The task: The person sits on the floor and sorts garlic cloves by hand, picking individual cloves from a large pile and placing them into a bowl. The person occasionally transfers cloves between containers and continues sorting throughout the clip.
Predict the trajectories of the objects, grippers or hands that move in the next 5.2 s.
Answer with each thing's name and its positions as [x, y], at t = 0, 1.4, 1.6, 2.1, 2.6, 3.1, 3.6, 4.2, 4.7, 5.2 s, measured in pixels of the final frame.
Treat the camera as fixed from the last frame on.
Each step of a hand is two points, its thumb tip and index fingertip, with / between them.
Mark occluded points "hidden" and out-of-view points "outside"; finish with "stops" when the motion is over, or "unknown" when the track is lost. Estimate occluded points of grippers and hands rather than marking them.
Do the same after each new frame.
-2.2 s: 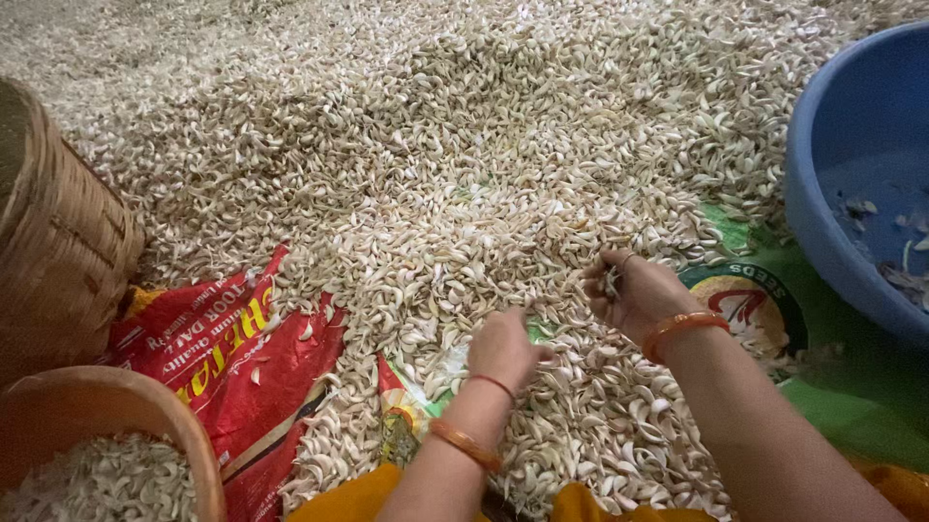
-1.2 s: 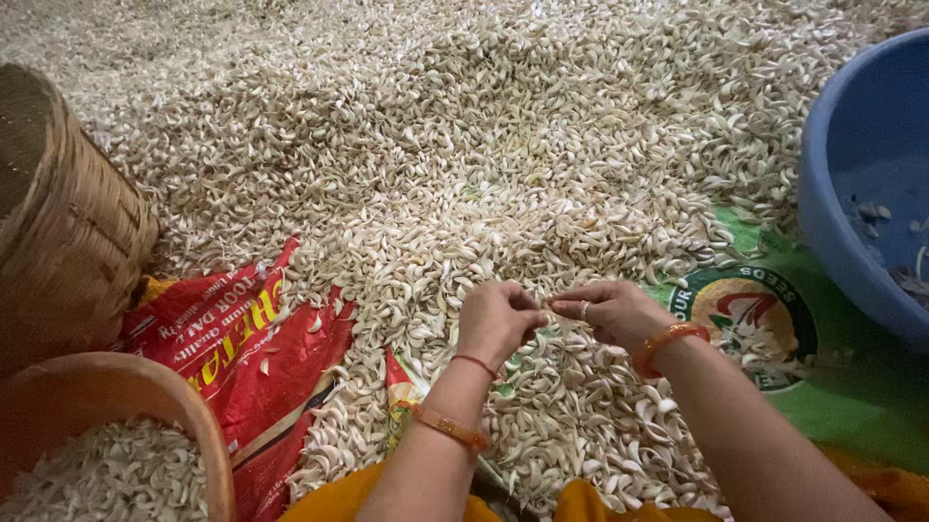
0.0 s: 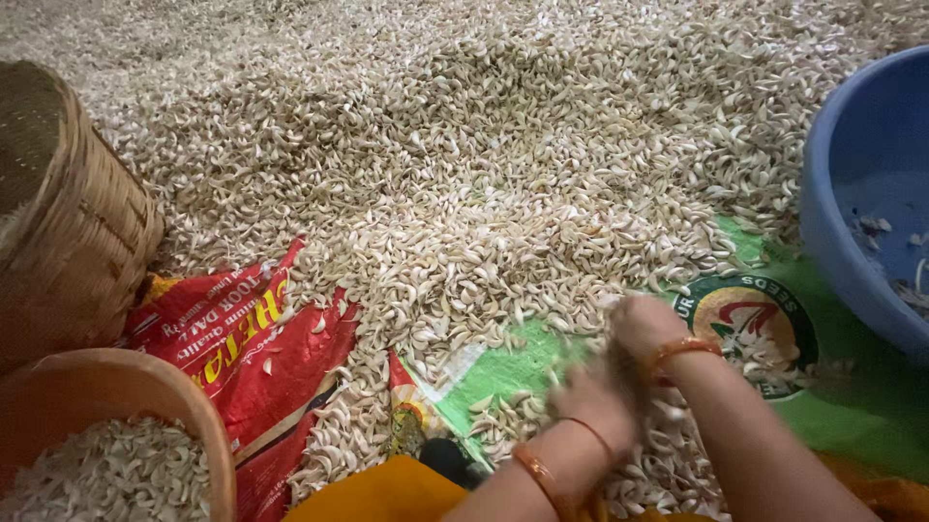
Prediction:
handful of garlic husks and scraps: hidden hidden hidden hidden hidden hidden [598, 329] [628, 328] [904, 269] outside
left hand: [628, 434]/[616, 389] [530, 331]/[536, 335] [530, 336]/[532, 335] [530, 344]/[531, 344] [534, 333]/[526, 333] [504, 330]/[509, 330] [538, 319]/[532, 322] [620, 323]/[627, 322] [888, 227]/outside outside
right hand: [609, 307]/[615, 322] [595, 367]/[584, 361] [593, 369]/[582, 361] [576, 376]/[567, 368] [595, 369]/[593, 363] [577, 366]/[588, 360] [593, 299]/[594, 316] [613, 303]/[603, 307] [924, 241]/[914, 242] outside

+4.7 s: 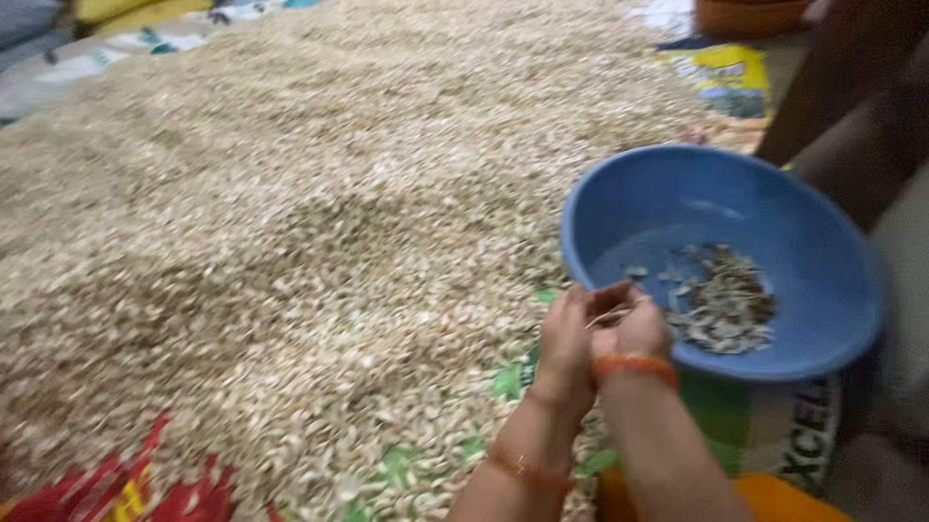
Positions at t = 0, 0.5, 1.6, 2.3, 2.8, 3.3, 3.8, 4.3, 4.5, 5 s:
handful of garlic husks and scraps: [610, 313] [721, 298] hidden hidden hidden hidden hidden hidden hidden hidden
left hand: [577, 291]/[612, 294] [656, 272]/[675, 283] [449, 460]/[458, 450] [382, 427]/[381, 428] [376, 455]/[374, 443] [385, 432]/[379, 422] [398, 425]/[398, 418] [403, 420]/[407, 401] [409, 421]/[412, 407] [406, 400]/[410, 391]
right hand: [626, 288]/[619, 291] [825, 292]/[735, 280] [493, 434]/[484, 427] [478, 439]/[468, 430] [448, 409]/[462, 411] [436, 449]/[428, 446] [429, 410]/[440, 409] [428, 404]/[425, 404] [438, 393]/[444, 398] [432, 393]/[425, 396]

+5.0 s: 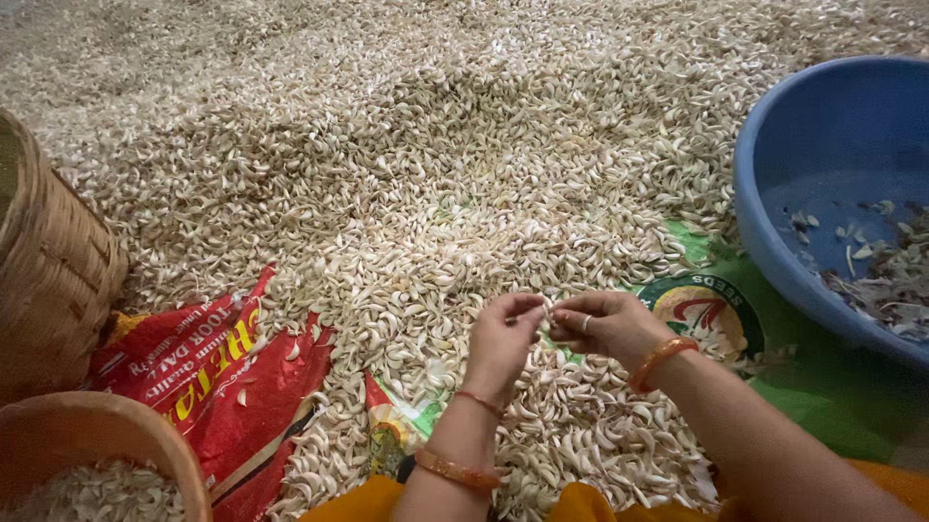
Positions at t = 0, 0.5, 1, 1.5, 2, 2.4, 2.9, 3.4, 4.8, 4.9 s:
left hand: [538, 314]/[541, 305] [509, 355]/[517, 355] [531, 353]/[535, 352] [522, 327]/[525, 321] [526, 374]/[524, 347] [549, 311]/[546, 303] [468, 326]/[476, 326] [522, 346]/[528, 343] [504, 343]/[510, 345] [504, 345]/[509, 346]
right hand: [566, 312]/[555, 313] [593, 295]/[593, 301] [566, 351]/[564, 338] [537, 340]/[547, 341] [587, 281]/[576, 292] [596, 283]/[582, 289] [570, 316]/[561, 316] [551, 369]/[548, 363] [546, 316]/[546, 324] [548, 323]/[539, 322]

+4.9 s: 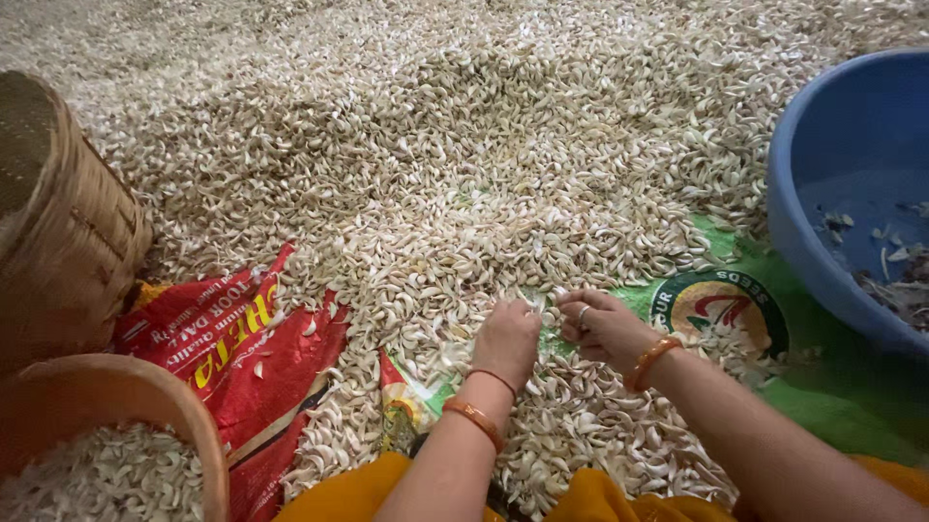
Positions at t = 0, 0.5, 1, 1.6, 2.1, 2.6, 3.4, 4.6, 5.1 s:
handful of garlic husks and scraps: hidden hidden hidden hidden hidden hidden hidden [581, 350] [599, 346]
left hand: [526, 329]/[531, 330] [539, 313]/[544, 311] [503, 361]/[506, 362] [543, 319]/[541, 333] [518, 318]/[515, 310] [491, 304]/[481, 273] [530, 311]/[531, 313] [515, 324]/[515, 326] [514, 333]/[499, 312]
right hand: [571, 309]/[562, 308] [552, 321]/[548, 333] [571, 314]/[570, 318] [561, 329]/[548, 347] [583, 309]/[579, 319] [595, 329]/[581, 315] [569, 362]/[563, 348] [567, 320]/[563, 333] [582, 321]/[573, 331]

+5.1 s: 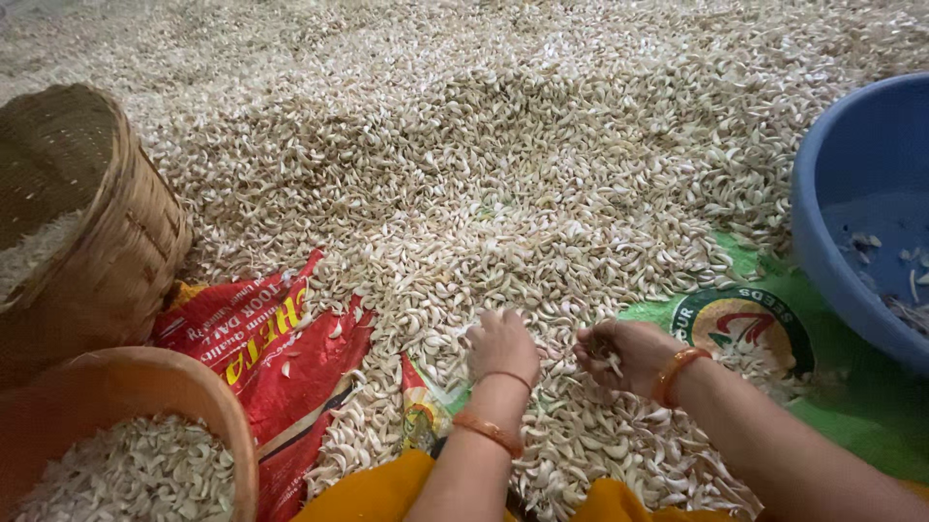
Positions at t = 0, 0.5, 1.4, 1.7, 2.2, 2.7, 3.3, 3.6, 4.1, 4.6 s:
handful of garlic husks and scraps: [608, 357] [771, 245] hidden hidden hidden hidden hidden hidden hidden hidden
left hand: [524, 341]/[509, 321] [604, 367]/[607, 356] [502, 307]/[505, 299] [504, 308]/[493, 313] [503, 351]/[500, 347] [512, 331]/[513, 329] [552, 322]/[547, 316] [541, 348]/[541, 347] [548, 320]/[548, 316] [512, 321]/[515, 317]
right hand: [591, 332]/[582, 341] [799, 197]/[777, 202] [601, 306]/[597, 304] [583, 313]/[590, 310] [577, 335]/[570, 330] [561, 310]/[564, 316] [554, 306]/[543, 324] [570, 302]/[557, 310] [560, 306]/[554, 312] [571, 318]/[572, 313]

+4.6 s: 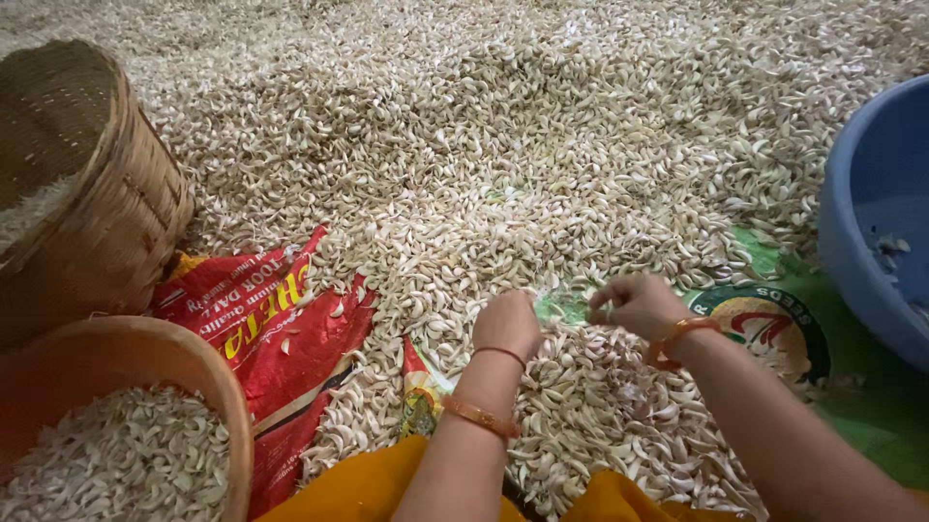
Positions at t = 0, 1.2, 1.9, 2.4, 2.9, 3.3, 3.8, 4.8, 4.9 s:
left hand: [529, 319]/[532, 315] [568, 322]/[570, 314] [444, 283]/[432, 301] [525, 292]/[521, 298] [567, 337]/[570, 341] [562, 337]/[565, 341] [570, 347]/[573, 347] [583, 295]/[582, 284] [584, 291]/[581, 281]
right hand: [591, 319]/[591, 313] [632, 335]/[627, 312] [616, 353]/[612, 346] [624, 315]/[625, 304] [617, 310]/[616, 301] [611, 307]/[624, 304] [615, 307]/[627, 296] [599, 296]/[597, 297] [600, 294]/[596, 295]

